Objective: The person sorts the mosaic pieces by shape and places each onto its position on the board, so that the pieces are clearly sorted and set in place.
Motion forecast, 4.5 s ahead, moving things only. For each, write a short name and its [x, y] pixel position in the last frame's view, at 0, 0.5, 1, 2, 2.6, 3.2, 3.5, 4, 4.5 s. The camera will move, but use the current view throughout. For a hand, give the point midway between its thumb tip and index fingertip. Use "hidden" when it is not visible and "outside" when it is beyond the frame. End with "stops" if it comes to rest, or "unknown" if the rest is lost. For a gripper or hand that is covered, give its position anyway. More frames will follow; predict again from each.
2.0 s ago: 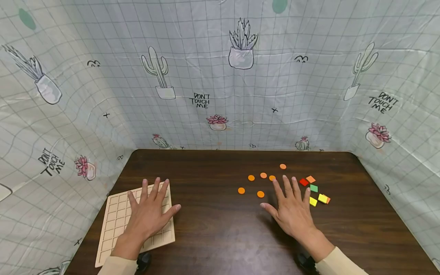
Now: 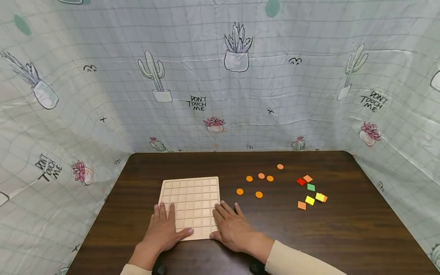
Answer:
wooden grid board: [190, 208] [206, 210] stops
left hand: [185, 215] [199, 217] [185, 222] [180, 212] stops
right hand: [213, 221] [230, 225] [231, 224] [232, 223] [233, 224] [232, 227] [242, 199] [244, 187] [241, 189]

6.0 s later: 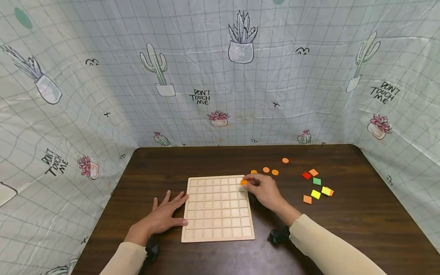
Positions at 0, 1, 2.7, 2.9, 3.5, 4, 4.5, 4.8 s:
orange round mosaic piece: [244, 183] [200, 193] [204, 199] [200, 202] [196, 204] stops
right hand: [244, 182] [203, 191] [207, 197] [204, 200] [201, 201] [201, 204] [201, 203] [207, 195]

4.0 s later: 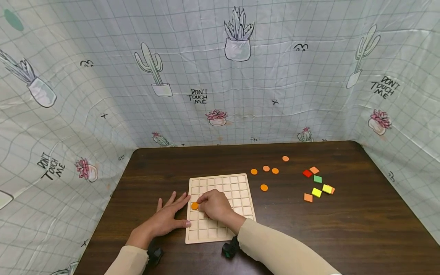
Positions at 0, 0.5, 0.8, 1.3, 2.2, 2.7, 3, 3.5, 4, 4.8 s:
orange round mosaic piece: [264, 187] [264, 187] [264, 187] [264, 187] [264, 187] [264, 187] [264, 187] [266, 184] [270, 177] [251, 184]
right hand: [200, 204] [201, 203] [206, 195] [246, 178] [264, 184] [264, 186] [264, 187] [266, 184] [271, 176] [253, 182]

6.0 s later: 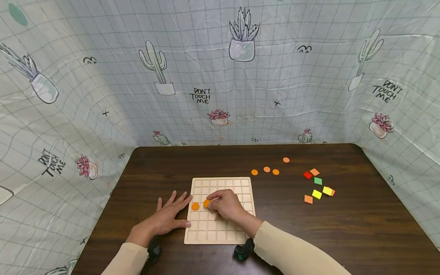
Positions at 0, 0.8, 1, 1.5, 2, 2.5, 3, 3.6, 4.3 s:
right hand: [209, 201] [207, 204] [208, 205] [208, 205] [209, 202] [227, 185] [251, 171] [255, 171] [255, 172]

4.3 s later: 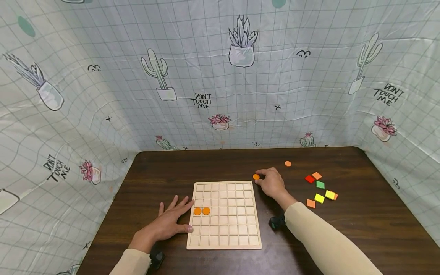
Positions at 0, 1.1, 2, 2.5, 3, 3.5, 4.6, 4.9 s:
orange round mosaic piece: [256, 176] [258, 174] [245, 185] [232, 195] [219, 205] [216, 208] [214, 211] [214, 211]
right hand: [256, 175] [259, 173] [247, 184] [234, 193] [221, 203] [217, 206] stops

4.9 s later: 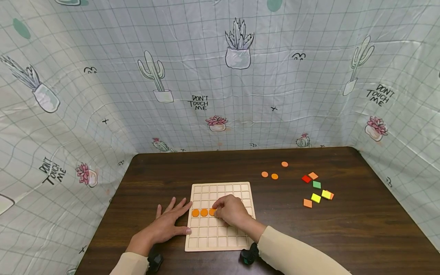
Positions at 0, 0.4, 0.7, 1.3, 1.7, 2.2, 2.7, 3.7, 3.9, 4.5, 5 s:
right hand: [215, 210] [217, 207] [223, 203] [250, 185] [265, 176] [274, 174] [275, 174] [277, 172] [279, 171] [279, 171] [272, 173]

